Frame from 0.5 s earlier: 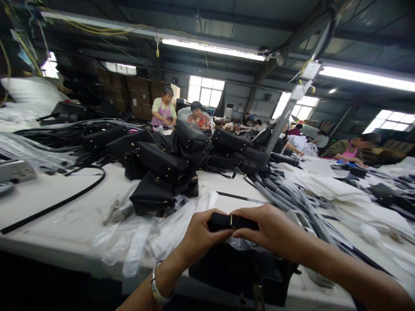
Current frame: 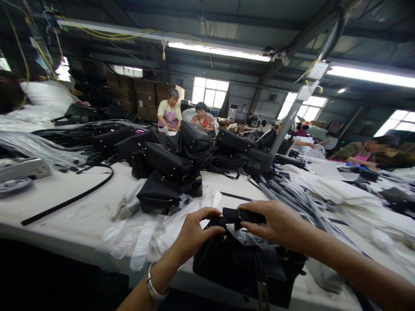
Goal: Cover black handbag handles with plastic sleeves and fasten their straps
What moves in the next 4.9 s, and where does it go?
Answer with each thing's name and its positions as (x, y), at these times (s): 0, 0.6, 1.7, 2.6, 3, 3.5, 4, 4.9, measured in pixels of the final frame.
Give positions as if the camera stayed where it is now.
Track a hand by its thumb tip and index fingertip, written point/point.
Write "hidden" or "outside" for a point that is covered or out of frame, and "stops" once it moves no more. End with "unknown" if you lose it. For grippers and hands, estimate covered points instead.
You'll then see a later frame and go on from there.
black handbag: (250, 270) (250, 270) (250, 270) (249, 264) (249, 270) (250, 265) (254, 263) (273, 253)
black strap with gold buckle: (233, 216) (226, 223) (218, 226) (216, 224) (218, 227) (200, 230) (227, 219) (288, 238)
long clear plastic sleeve: (250, 238) (250, 238) (250, 238) (250, 238) hidden hidden hidden (276, 191)
left hand: (225, 229)/(222, 216) (225, 230)/(222, 219) (224, 233)/(221, 221) (215, 228)/(211, 213) (215, 222)/(208, 234) (167, 238)/(158, 253) (206, 225)/(209, 212) (275, 225)/(271, 220)
right hand: (243, 222)/(235, 214) (238, 225)/(230, 221) (228, 229)/(219, 225) (223, 233)/(211, 212) (222, 232)/(217, 225) (228, 229)/(224, 223) (249, 220)/(234, 206) (271, 183)/(261, 178)

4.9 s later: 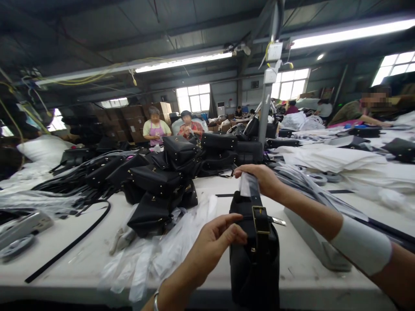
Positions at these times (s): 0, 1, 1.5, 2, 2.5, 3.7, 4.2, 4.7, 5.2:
black handbag: (254, 251) (257, 243) (250, 252) (235, 248) (234, 241) (235, 238) (234, 238) (238, 237) (236, 261)
black strap with gold buckle: (261, 232) (258, 238) (246, 230) (235, 228) (242, 227) (244, 227) (245, 229) (249, 234) (234, 227)
left hand: (238, 223)/(242, 217) (257, 284)/(251, 276) (242, 271)/(240, 262) (228, 263)/(227, 259) (227, 261)/(229, 257) (230, 260)/(229, 252) (230, 263)/(228, 254) (231, 265)/(229, 260) (236, 212)/(243, 208)
right hand: (243, 177)/(233, 175) (271, 285)/(264, 277) (251, 258)/(246, 255) (236, 254)/(231, 248) (233, 254)/(233, 250) (237, 260)/(234, 255) (237, 263)/(233, 255) (238, 266)/(237, 262) (253, 219)/(246, 217)

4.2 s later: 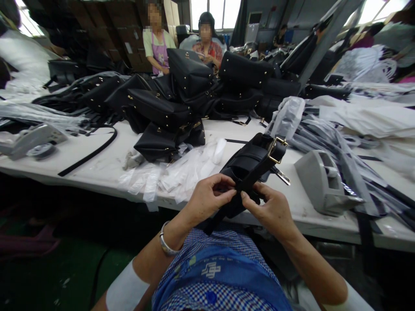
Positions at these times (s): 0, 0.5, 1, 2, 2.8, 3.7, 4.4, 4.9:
black handbag: (245, 175) (249, 175) (245, 190) (254, 188) (256, 185) (257, 181) (246, 180) (254, 177)
black strap with gold buckle: (261, 168) (264, 174) (264, 161) (275, 159) (265, 172) (256, 177) (246, 184) (249, 182)
long clear plastic sleeve: (288, 117) (288, 117) (288, 117) (283, 123) (288, 122) (273, 126) (253, 140) (260, 128)
left hand: (237, 192)/(235, 186) (237, 194)/(236, 190) (273, 142)/(277, 143) (291, 107)/(285, 131) (299, 151)/(291, 155) (252, 145)/(258, 145) (244, 175)/(247, 183) (246, 163)/(250, 161)
right hand: (243, 194)/(240, 188) (243, 196)/(241, 193) (287, 157)/(271, 155) (264, 161)/(245, 152) (246, 178)/(243, 162) (288, 129)/(302, 114) (271, 123)/(269, 128) (296, 132)/(293, 125)

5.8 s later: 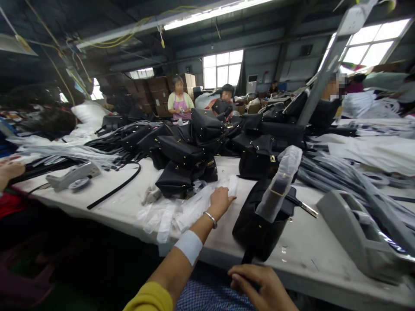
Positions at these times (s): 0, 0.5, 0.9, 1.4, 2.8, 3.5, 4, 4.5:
short clear plastic sleeve: hidden hidden hidden hidden (226, 224) (229, 250) (225, 257) (226, 251)
left hand: (234, 197)/(229, 193) (222, 210)/(215, 207) (211, 203)/(208, 203) (198, 191)/(203, 191) (208, 188)/(209, 184) unknown
right hand: (232, 275)/(227, 283) (245, 284)/(238, 289) (231, 270)/(225, 280) (222, 249)/(216, 248) (230, 223)/(227, 219) (233, 264)/(226, 262) stops

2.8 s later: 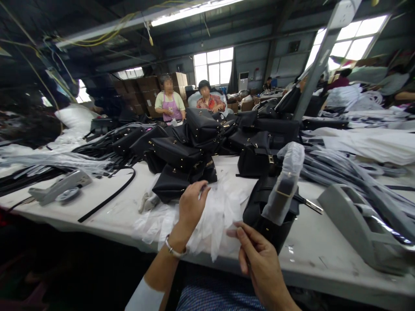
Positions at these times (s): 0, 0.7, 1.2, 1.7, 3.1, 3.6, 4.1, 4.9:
black strap with gold buckle: (269, 228) (269, 228) (269, 228) (269, 228) (260, 250) (260, 250) (262, 248) (264, 241)
short clear plastic sleeve: (232, 230) (238, 258) (234, 267) (235, 260) (237, 309) (237, 309) (240, 301) (254, 276)
right hand: (237, 229)/(232, 224) (244, 275)/(236, 271) (242, 276)/(234, 275) (242, 273)/(235, 273) (257, 261)/(261, 278) (255, 260)/(263, 283) (259, 261)/(266, 277) (272, 254)/(265, 251)

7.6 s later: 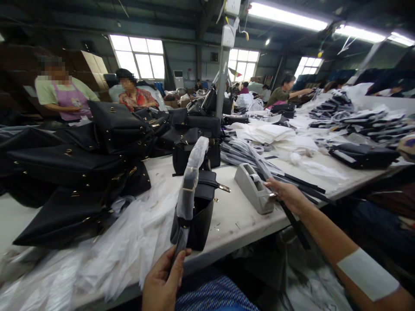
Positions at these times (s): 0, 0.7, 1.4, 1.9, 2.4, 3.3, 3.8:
black strap with gold buckle: (184, 226) (184, 228) (181, 234) (180, 233) (183, 231) (178, 235) (179, 232)
short clear plastic sleeve: (181, 245) (179, 249) (173, 264) (178, 256) (178, 254) (175, 261) (177, 251)
right hand: (270, 176)/(266, 184) (263, 216)/(265, 218) (176, 243)/(183, 254) (181, 250)/(185, 254) (185, 252)/(182, 259) (174, 247)/(184, 258) (183, 254)/(176, 253)

